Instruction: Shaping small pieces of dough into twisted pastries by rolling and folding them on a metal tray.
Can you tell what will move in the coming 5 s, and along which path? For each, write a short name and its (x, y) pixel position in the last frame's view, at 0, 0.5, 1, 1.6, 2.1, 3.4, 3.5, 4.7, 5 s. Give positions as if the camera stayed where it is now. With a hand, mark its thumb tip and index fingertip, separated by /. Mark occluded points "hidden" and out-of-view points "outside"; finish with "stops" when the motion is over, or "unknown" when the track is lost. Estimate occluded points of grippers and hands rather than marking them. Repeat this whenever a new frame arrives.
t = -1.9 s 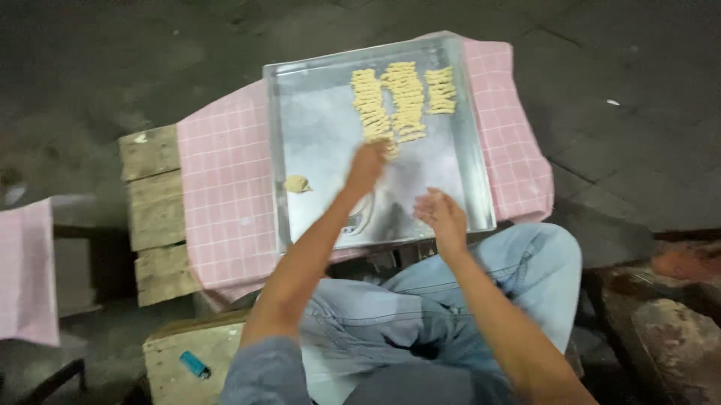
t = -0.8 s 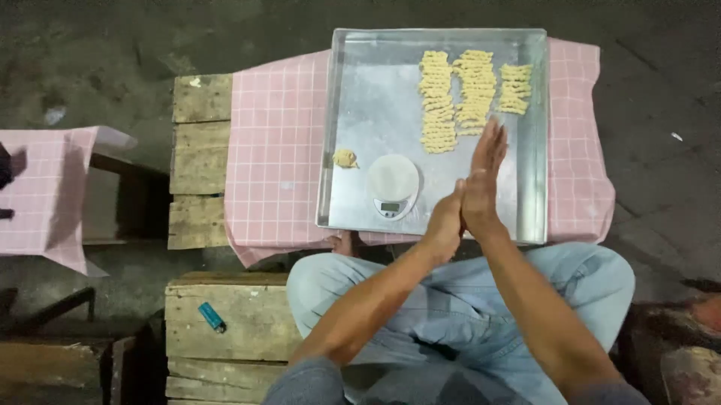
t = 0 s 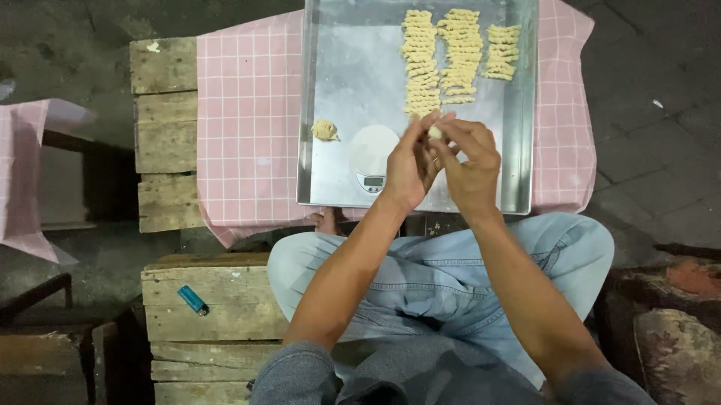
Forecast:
small dough piece for a twisted pastry: (435, 133) (447, 141) hidden hidden hidden hidden hidden hidden hidden
left hand: (414, 118)/(436, 112) (439, 128)/(443, 138) (464, 161)/(474, 143) (452, 206)/(445, 182) (444, 209)/(441, 185) (465, 226)/(457, 193) (466, 225)/(456, 190) (512, 109)/(516, 70) (497, 146)/(493, 106)
right hand: (428, 142)/(435, 127) (439, 147)/(452, 138) (490, 120)/(486, 89) (463, 157)/(482, 130) (450, 89)/(480, 66) (456, 90)/(489, 65) (452, 101)/(486, 75) (515, 110)/(545, 94) (518, 108)/(545, 97)

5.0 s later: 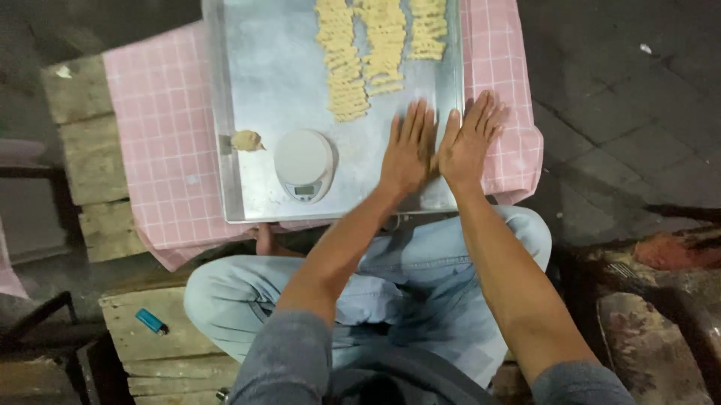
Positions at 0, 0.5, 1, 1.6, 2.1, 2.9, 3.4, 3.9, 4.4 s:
small dough piece for a twisted pastry: hidden hidden hidden (422, 115) (416, 126) (407, 144) (415, 146) (403, 153) (389, 148)
left hand: (442, 150)/(431, 110) (447, 113)/(442, 74) (441, 167)/(430, 126) (426, 74)/(410, 38) (409, 151)/(414, 118) (386, 159)/(387, 138) (406, 147)/(405, 143) (396, 160)/(391, 164) (384, 153)/(383, 146)
right hand: (452, 112)/(483, 94) (449, 115)/(478, 94) (450, 117)/(478, 97) (454, 116)/(469, 93) (403, 147)/(420, 118) (427, 148)/(424, 125) (431, 142)/(434, 144) (412, 147)/(417, 146) (389, 151)/(395, 147)

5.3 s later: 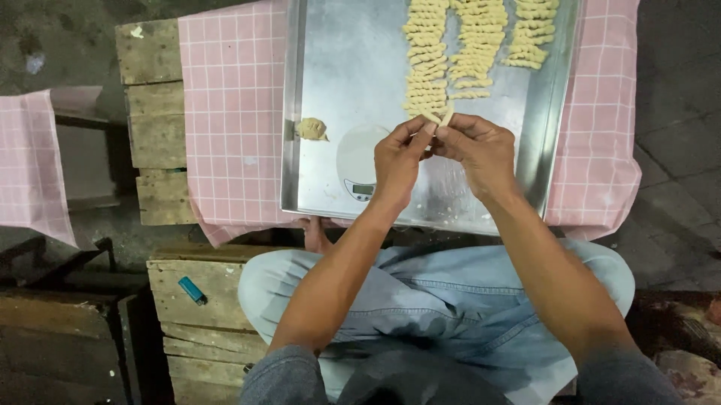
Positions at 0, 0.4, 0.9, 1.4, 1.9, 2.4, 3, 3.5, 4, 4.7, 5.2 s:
small dough piece for a twisted pastry: (439, 121) (440, 117) (432, 115) (436, 118) (437, 116) (433, 120) (440, 116) (450, 120) (514, 80) (512, 72) (517, 71)
round lump of dough: (311, 129) (311, 129) (311, 129) (311, 129) (311, 129) (311, 129) (311, 129) (311, 129) (311, 129) (311, 129) (351, 149)
left hand: (432, 127)/(430, 120) (435, 123)/(434, 114) (431, 118)/(426, 107) (433, 119)/(429, 109) (431, 113)/(427, 108) (425, 109)/(420, 109) (424, 111)/(424, 102) (425, 114)/(428, 107) (434, 123)/(437, 113) (416, 112)/(415, 100) (320, 130)/(323, 103)
right hand: (439, 130)/(445, 120) (442, 123)/(449, 117) (435, 120)/(440, 104) (440, 126)/(442, 110) (443, 123)/(442, 104) (440, 123)/(434, 102) (454, 120)/(453, 107) (465, 122)/(470, 111) (526, 97)/(538, 76) (517, 75)/(517, 67) (541, 71)/(531, 69)

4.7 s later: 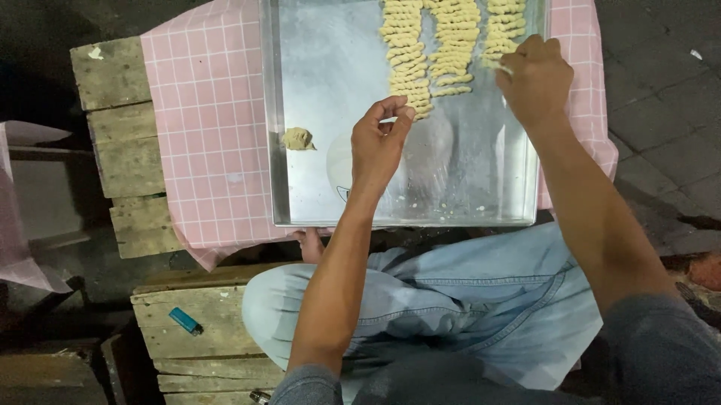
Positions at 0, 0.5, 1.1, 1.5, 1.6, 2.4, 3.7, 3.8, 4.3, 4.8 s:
small dough piece for a twisted pastry: (495, 65) (500, 65) (519, 60) stops
round lump of dough: (297, 138) (342, 157) (411, 186) (445, 207) (446, 207) hidden (299, 162) stops
small pinch of dough: hidden hidden hidden hidden hidden (361, 168) hidden hidden (434, 159) (430, 163)
left hand: (410, 115)/(407, 102) (308, 139)/(308, 110) (402, 181)/(397, 159) (443, 204)/(440, 179) (449, 208)/(446, 185) (314, 156)/(307, 135) (349, 153)/(348, 150) (402, 158)/(402, 155) (431, 157)/(432, 162) (428, 156)/(425, 153)
right hand: (502, 69)/(501, 61) (526, 64)/(516, 62) (442, 197)/(449, 170) (446, 200)/(452, 186) (452, 200)/(457, 189) (380, 168)/(378, 157) (434, 172)/(433, 154) (429, 174)/(431, 151) (439, 166)/(441, 153) (437, 169)/(437, 160)

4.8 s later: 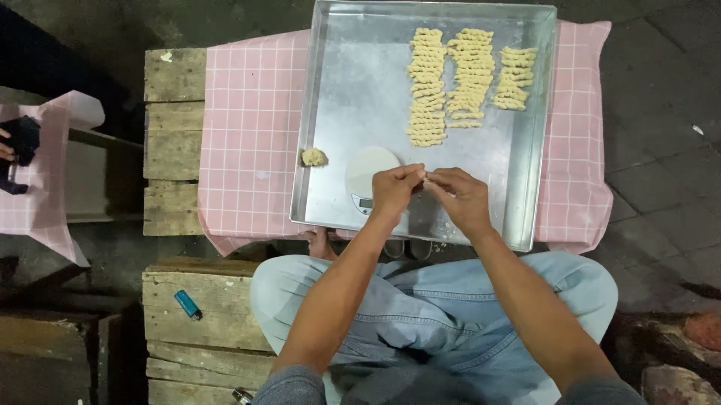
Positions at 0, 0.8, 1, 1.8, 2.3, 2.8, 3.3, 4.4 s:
left hand: (424, 171)/(421, 169) (429, 171)/(426, 170) (432, 169)/(429, 174) (429, 171)/(431, 165) (431, 163)/(433, 174) (395, 149)/(394, 139) (372, 159)/(375, 147) (427, 170)/(425, 174)
right hand: (430, 181)/(430, 173) (431, 182)/(434, 170) (438, 179)/(440, 171) (432, 176)/(435, 166) (431, 172)/(436, 163) (438, 163)/(438, 156) (444, 155)/(443, 153) (427, 178)/(433, 167)

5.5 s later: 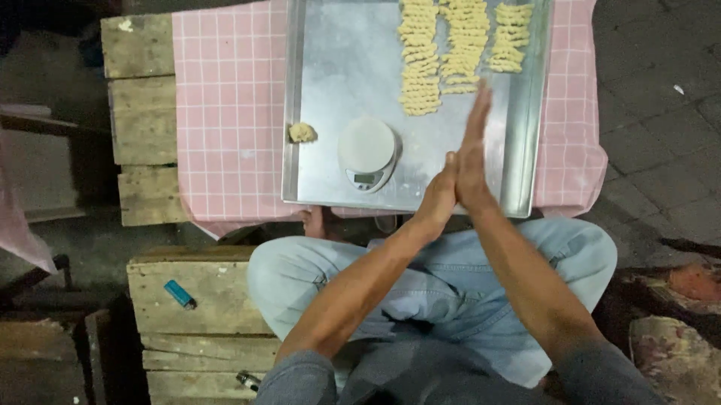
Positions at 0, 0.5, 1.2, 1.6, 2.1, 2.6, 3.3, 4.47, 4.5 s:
left hand: (445, 147)/(457, 156) (395, 133)/(407, 112) (440, 185)/(426, 171) (427, 226)/(437, 194) (431, 223)/(438, 187) (428, 241)/(437, 189) (429, 242)/(436, 190) (436, 229)/(440, 187) (435, 227)/(439, 185)
right hand: (458, 143)/(468, 99) (432, 189)/(420, 152) (459, 164)/(465, 143) (454, 156)/(480, 134) (445, 89)/(486, 63) (440, 143)/(472, 114) (428, 138)/(462, 104) (442, 87)/(485, 61) (432, 100)/(473, 71)

